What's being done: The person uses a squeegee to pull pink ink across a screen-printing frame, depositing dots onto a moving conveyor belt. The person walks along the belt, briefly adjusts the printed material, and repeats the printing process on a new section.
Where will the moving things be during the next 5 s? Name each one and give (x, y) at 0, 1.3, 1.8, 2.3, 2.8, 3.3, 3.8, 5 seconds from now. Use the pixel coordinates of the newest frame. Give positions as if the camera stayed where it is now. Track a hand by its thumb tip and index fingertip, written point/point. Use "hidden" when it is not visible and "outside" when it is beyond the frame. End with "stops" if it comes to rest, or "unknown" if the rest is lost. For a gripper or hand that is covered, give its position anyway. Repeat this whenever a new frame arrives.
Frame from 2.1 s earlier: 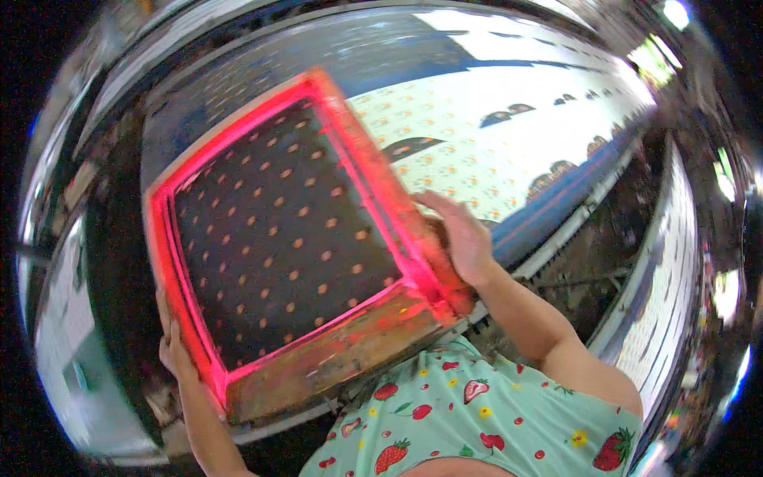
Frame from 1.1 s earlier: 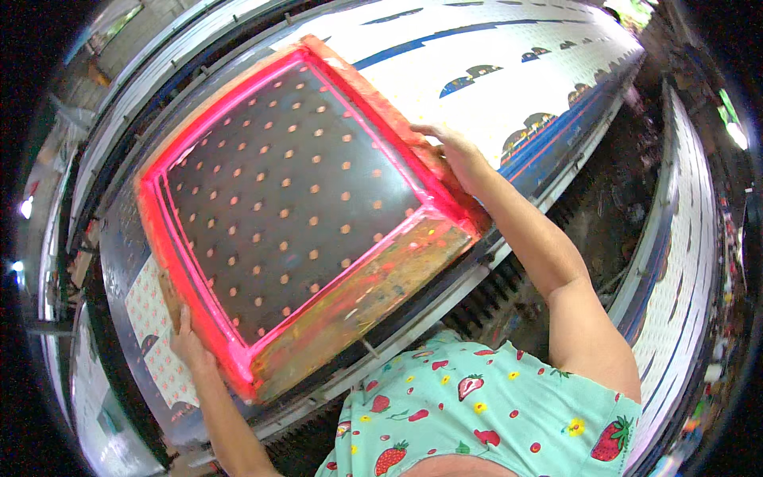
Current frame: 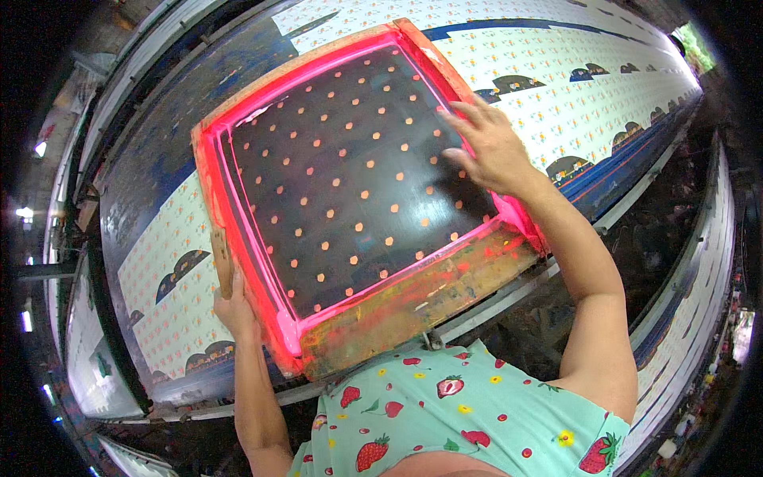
wooden screen-printing frame with dotted mesh: (355, 181) (362, 175) (356, 178) (356, 178) (356, 178) (356, 178) (356, 178) (369, 167)
wooden squeegee: (420, 301) (423, 310) (401, 261) (397, 249) (339, 136) (297, 60) (310, 80) (423, 301)
left hand: (236, 272)/(235, 270) (229, 230)/(232, 235) (229, 216)/(234, 219) (225, 214)/(231, 218) (220, 226)/(225, 231) (216, 243)/(224, 245) (217, 244)/(223, 245) (221, 216)/(222, 216)
right hand: (446, 154)/(446, 112) (462, 276)/(438, 250) (425, 252)/(401, 240) (416, 241)/(390, 230) (359, 124)/(335, 118) (306, 57)/(284, 55) (326, 70)/(313, 71) (428, 321)/(416, 290)

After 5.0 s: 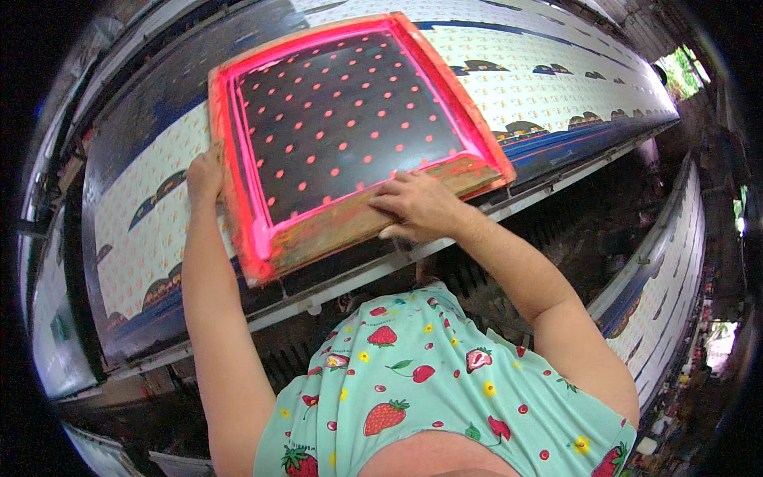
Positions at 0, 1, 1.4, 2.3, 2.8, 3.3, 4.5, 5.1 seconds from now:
wooden screen-printing frame with dotted mesh: (343, 125) (345, 114) (351, 106) (352, 109) (338, 101) (338, 104) (332, 136) (332, 136)
wooden squeegee: (381, 212) (388, 222) (398, 210) (395, 212) (383, 204) (375, 205) (360, 174) (360, 169)
left hand: (211, 153)/(210, 158) (194, 197)/(205, 205) (197, 207)/(208, 216) (196, 190)/(215, 183) (213, 189)/(227, 180) (220, 189)/(233, 184) (241, 188)/(238, 182) (239, 192)/(234, 184)
right hand: (385, 233)/(376, 202) (480, 125)/(476, 110) (505, 95)/(481, 92) (492, 80)/(470, 76) (490, 82)/(473, 78) (505, 88)/(489, 77) (378, 164)/(360, 158) (370, 157)/(360, 155)

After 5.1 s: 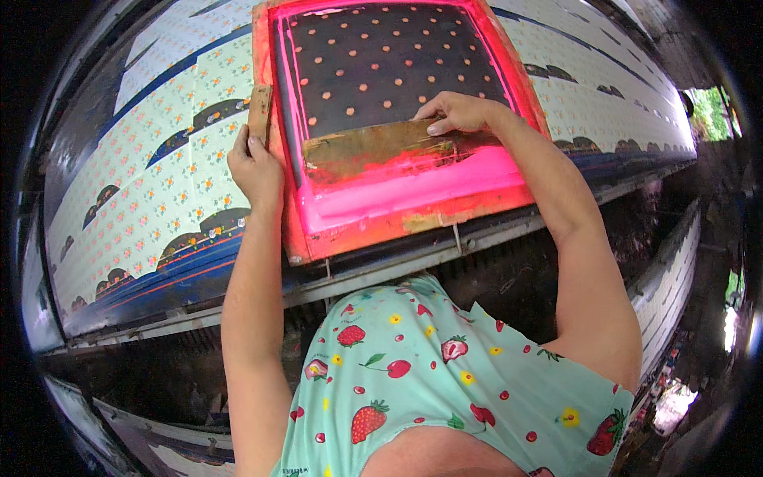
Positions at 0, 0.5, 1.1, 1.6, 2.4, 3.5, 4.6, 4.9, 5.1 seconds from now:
wooden screen-printing frame with dotted mesh: (396, 98) (396, 98) (396, 98) (396, 98) (404, 112) (404, 108) (426, 101) (398, 90) (394, 87)
wooden squeegee: (411, 143) (377, 9) (367, 19) (395, 95) (441, 226) (446, 228) (442, 212) (425, 206) (424, 200)
left hand: (252, 136)/(244, 126) (245, 159)/(238, 147) (242, 176)/(234, 167) (245, 167)/(236, 158) (248, 157)/(234, 156) (241, 180)/(233, 201) (252, 147)/(249, 154) (256, 146)/(250, 155) (261, 141)/(256, 148)
right hand: (429, 134)/(413, 128) (382, 8)/outside (375, 19)/(362, 11) (411, 94)/(391, 88) (440, 248)/(436, 214) (542, 135)/(528, 128) (559, 110)/(536, 98) (542, 107)/(523, 98) (541, 112)/(523, 104)

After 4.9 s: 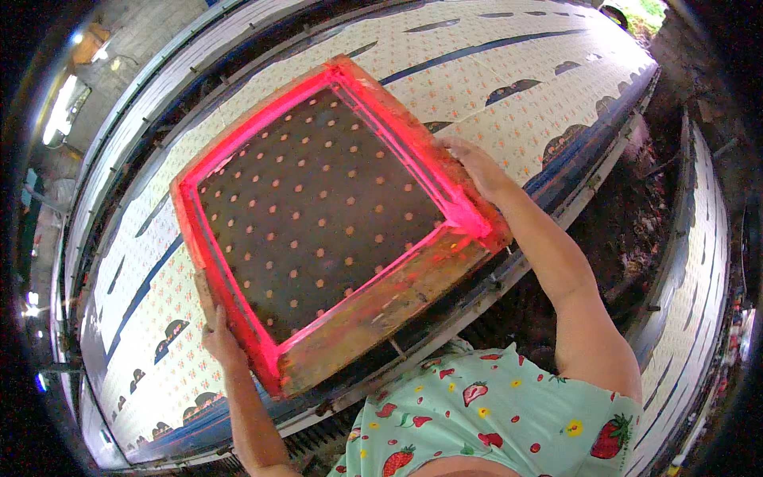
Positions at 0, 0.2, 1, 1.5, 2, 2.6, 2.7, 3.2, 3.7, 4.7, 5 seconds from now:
wooden screen-printing frame with dotted mesh: (312, 209) (313, 205) (318, 200) (319, 213) (319, 213) (319, 213) (319, 213) (319, 213) (319, 213) (330, 219) (331, 214)
wooden squeegee: (384, 310) (382, 303) (368, 303) (354, 261) (353, 263) (294, 170) (282, 141) (278, 132) (294, 160) (386, 308) (396, 301)
left hand: (220, 306)/(221, 315) (224, 300)/(225, 306) (233, 289)/(233, 303) (226, 281)/(224, 284) (224, 277)/(223, 277) (220, 296)/(219, 296) (220, 299)/(218, 300) (222, 310)/(222, 312) (223, 307)/(222, 309) (222, 289)/(218, 292) (216, 297)/(220, 305)
right hand: (449, 143)/(431, 145) (456, 146)/(437, 150) (418, 291)/(399, 272) (372, 255)/(352, 246) (367, 250)/(351, 249) (308, 159)/(295, 156) (286, 132)/(275, 126) (283, 128)/(276, 120) (300, 160)/(286, 154) (392, 329)/(379, 299) (416, 312)/(400, 292)

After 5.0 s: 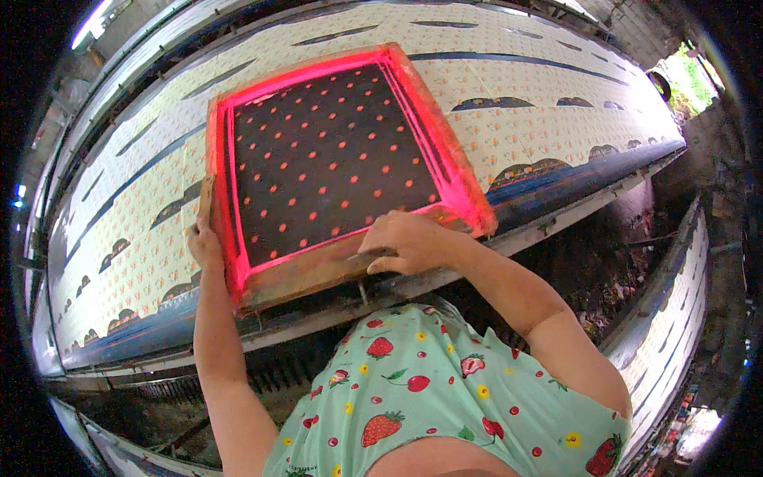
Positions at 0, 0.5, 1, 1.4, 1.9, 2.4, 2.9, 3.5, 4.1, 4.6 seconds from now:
wooden screen-printing frame with dotted mesh: (328, 157) (332, 153) (331, 161) (340, 138) (450, 102) (527, 106) (541, 111) (541, 121) (538, 127) (538, 127)
wooden squeegee: (358, 256) (357, 262) (363, 265) (363, 257) (475, 198) (562, 178) (581, 174) (579, 173) (558, 151) (548, 145)
left hand: (200, 213)/(203, 221) (191, 218)/(197, 236) (190, 226)/(204, 236) (183, 217)/(198, 218) (260, 142)/(277, 144) (439, 116)/(430, 118) (486, 118)/(476, 121) (487, 123)/(479, 130) (493, 118)/(477, 119) (490, 124)/(475, 127)
right hand: (374, 272)/(365, 248) (455, 153)/(448, 132) (487, 142)/(469, 139) (489, 116)/(462, 110) (558, 93)/(536, 87) (593, 114)/(579, 109) (607, 124)/(591, 119) (591, 187)/(587, 178) (567, 151)/(556, 145) (557, 142)/(547, 141)

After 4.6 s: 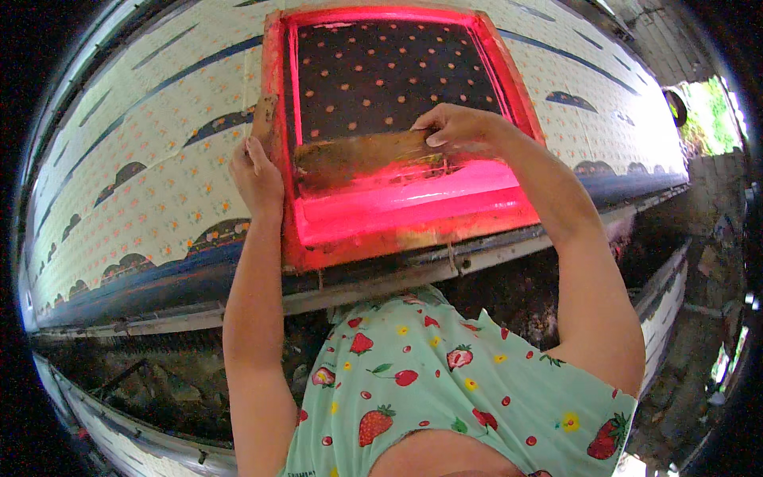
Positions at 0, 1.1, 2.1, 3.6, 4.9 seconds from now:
wooden screen-printing frame with dotted mesh: (403, 113) (403, 113) (403, 113) (413, 111) (583, 115)
wooden squeegee: (408, 153) (380, 25) (428, 204) (441, 231) (594, 185)
left hand: (254, 140)/(254, 141) (242, 165)/(239, 171) (260, 134)/(249, 135) (222, 168)/(226, 173) (510, 96)/(498, 95)
right hand: (431, 147)/(410, 144) (388, 24)/(376, 14) (443, 211)/(424, 196) (555, 132)/(535, 124) (630, 131)/(618, 125)

